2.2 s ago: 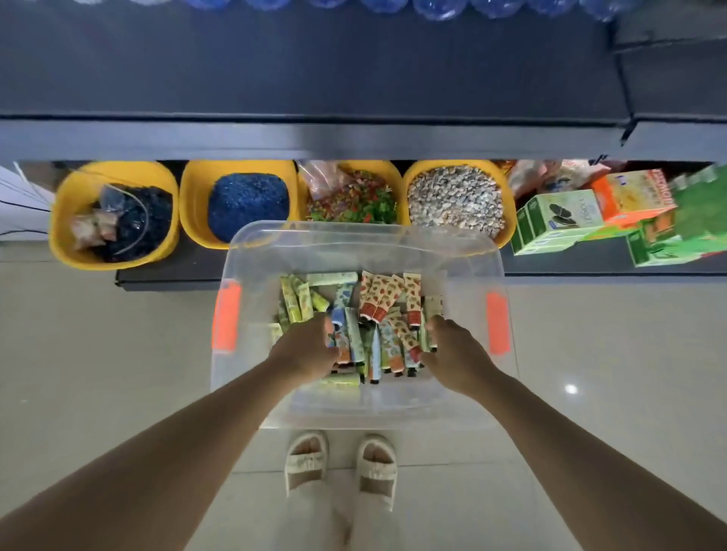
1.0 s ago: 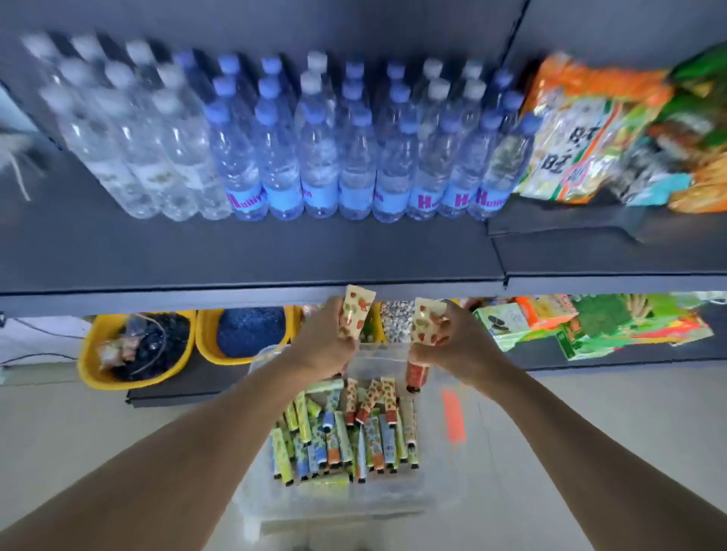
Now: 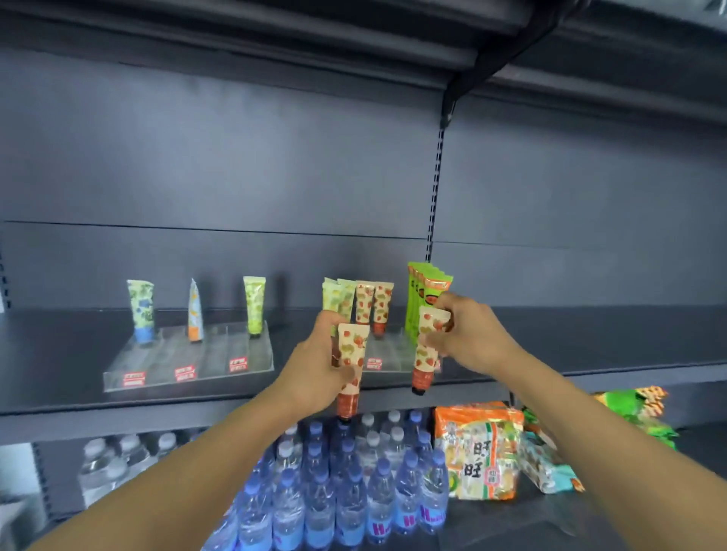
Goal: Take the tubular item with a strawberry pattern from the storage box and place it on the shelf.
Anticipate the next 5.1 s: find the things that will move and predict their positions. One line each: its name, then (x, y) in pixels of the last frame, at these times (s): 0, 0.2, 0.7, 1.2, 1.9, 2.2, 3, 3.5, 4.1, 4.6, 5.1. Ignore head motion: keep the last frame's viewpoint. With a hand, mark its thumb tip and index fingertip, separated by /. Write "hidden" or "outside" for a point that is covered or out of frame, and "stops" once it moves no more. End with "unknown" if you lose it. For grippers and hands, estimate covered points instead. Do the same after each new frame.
strawberry-pattern tube: (351, 367) (346, 330) (331, 304) (326, 304) (367, 292) (371, 305) (367, 310) stops
strawberry-pattern tube: (428, 347) (409, 307) (382, 301) (380, 311) stops
left hand: (355, 367)/(349, 323) (349, 327)/(342, 296) (333, 296)/(334, 279) (330, 295)/(331, 286) (363, 282)/(375, 276) (368, 291)/(380, 285) (363, 286)/(374, 275) (342, 298)/(341, 279) outside/(309, 536) outside outside
right hand: (422, 336)/(433, 326) (408, 294)/(409, 285) (396, 287)/(390, 276) (395, 302)/(387, 288) (408, 257)/(403, 236) (414, 261)/(417, 241) (412, 271)/(417, 246) (392, 298)/(390, 269) outside/(358, 520) outside outside

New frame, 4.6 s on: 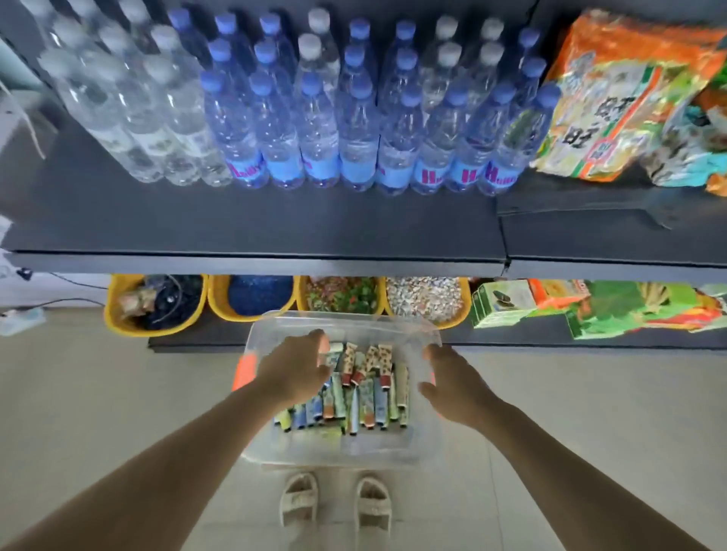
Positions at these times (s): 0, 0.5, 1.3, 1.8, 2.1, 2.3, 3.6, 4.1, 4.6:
strawberry-pattern tube: (369, 361) (369, 361) (356, 347) (331, 139) outside hidden hidden hidden hidden
strawberry-pattern tube: (385, 365) (385, 365) (393, 356) (451, 156) hidden hidden hidden hidden hidden
left hand: (328, 363)/(324, 347) (359, 373)/(358, 363) (356, 359)/(348, 350) (329, 157)/(326, 119) outside unknown
right hand: (418, 379)/(423, 351) (390, 378)/(394, 361) (383, 358)/(390, 354) (418, 132)/(457, 143) unknown

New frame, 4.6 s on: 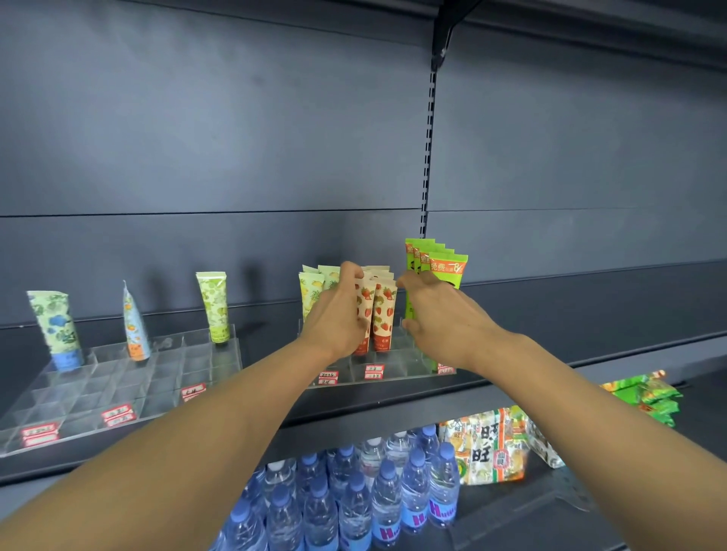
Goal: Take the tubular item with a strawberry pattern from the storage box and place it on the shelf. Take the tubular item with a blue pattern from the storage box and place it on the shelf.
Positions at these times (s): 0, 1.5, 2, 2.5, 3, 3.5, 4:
strawberry-pattern tube: (363, 315) (356, 334) stops
left hand: (358, 318)/(361, 276) outside outside outside outside outside outside
right hand: (411, 318)/(398, 282) outside outside outside outside outside outside

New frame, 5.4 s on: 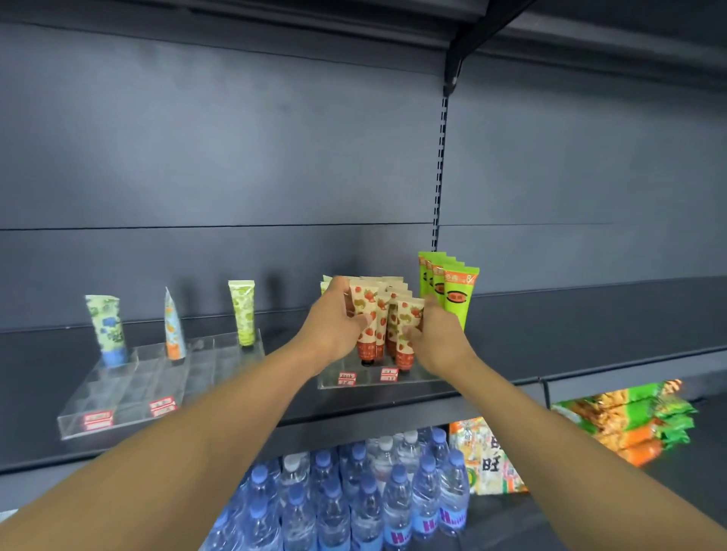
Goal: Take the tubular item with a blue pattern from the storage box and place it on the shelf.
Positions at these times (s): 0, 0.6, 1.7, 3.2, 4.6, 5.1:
strawberry-pattern tube: (366, 322) (381, 334) stops
orange-pattern tube: hidden hidden hidden outside outside (335, 530)
left hand: (368, 314)/(362, 293) (381, 331)/(377, 306) (345, 493)/(346, 470) outside outside (194, 543)/(190, 521)
right hand: (411, 325)/(420, 310) (429, 345)/(434, 307) (397, 500)/(389, 466) outside outside (313, 518)/(325, 470)

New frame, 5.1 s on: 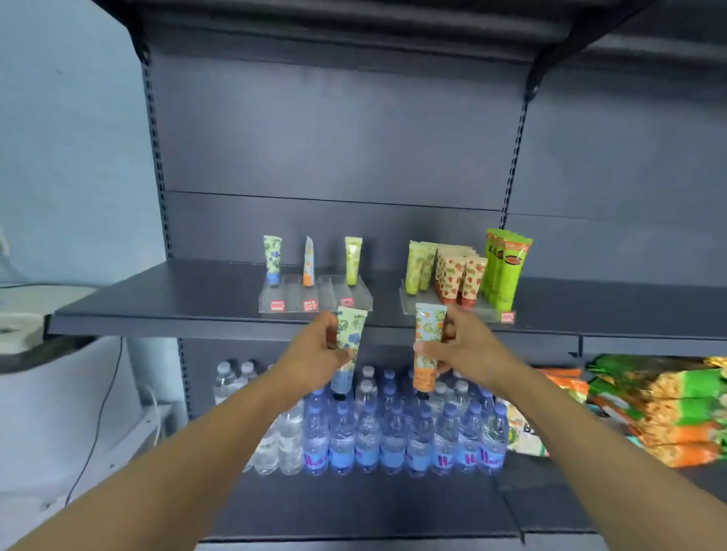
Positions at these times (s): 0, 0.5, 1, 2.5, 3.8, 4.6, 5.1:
blue-pattern tube: (346, 349) (303, 304) (271, 264) (285, 249) (292, 257) stops
orange-pattern tube: (427, 347) (381, 294) (343, 255) (317, 260) stops
left hand: (350, 349)/(348, 339) (306, 303)/(305, 291) (273, 259)/(270, 247) (286, 251)/(277, 237) (258, 266)/(256, 246) (281, 273)/(280, 253) (269, 281)/(260, 276)
right hand: (412, 348)/(420, 327) (379, 287)/(383, 280) (345, 251)/(348, 239) (284, 229)/(289, 229) (298, 238)/(296, 224) (328, 259)/(333, 241) (306, 232)/(316, 239)

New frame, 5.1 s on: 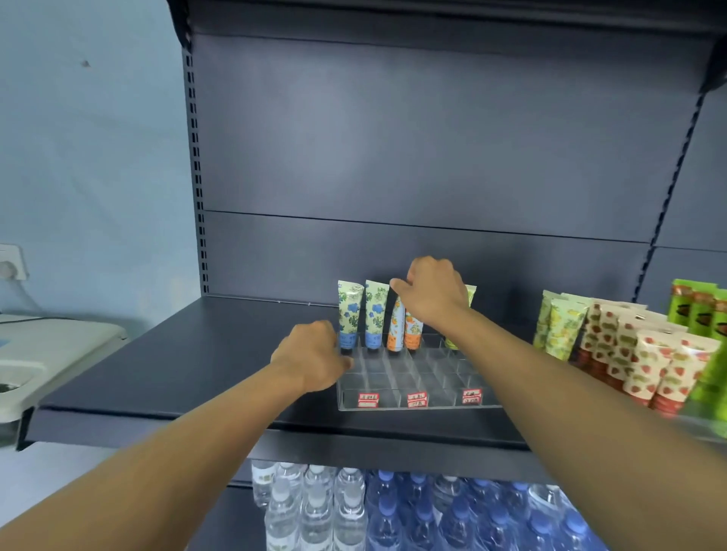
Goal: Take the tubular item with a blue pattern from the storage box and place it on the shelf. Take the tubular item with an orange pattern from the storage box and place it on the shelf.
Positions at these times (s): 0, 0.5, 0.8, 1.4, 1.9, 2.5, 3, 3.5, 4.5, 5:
left hand: (350, 356)/(334, 345) (336, 364)/(332, 354) (339, 362)/(334, 355) (355, 341)/(349, 316) (528, 424)/(517, 385) outside outside outside outside outside
right hand: (400, 281)/(420, 295) (419, 294)/(413, 296) (421, 294)/(414, 292) (425, 297)/(428, 285) (574, 434)/(574, 386) outside outside outside outside outside

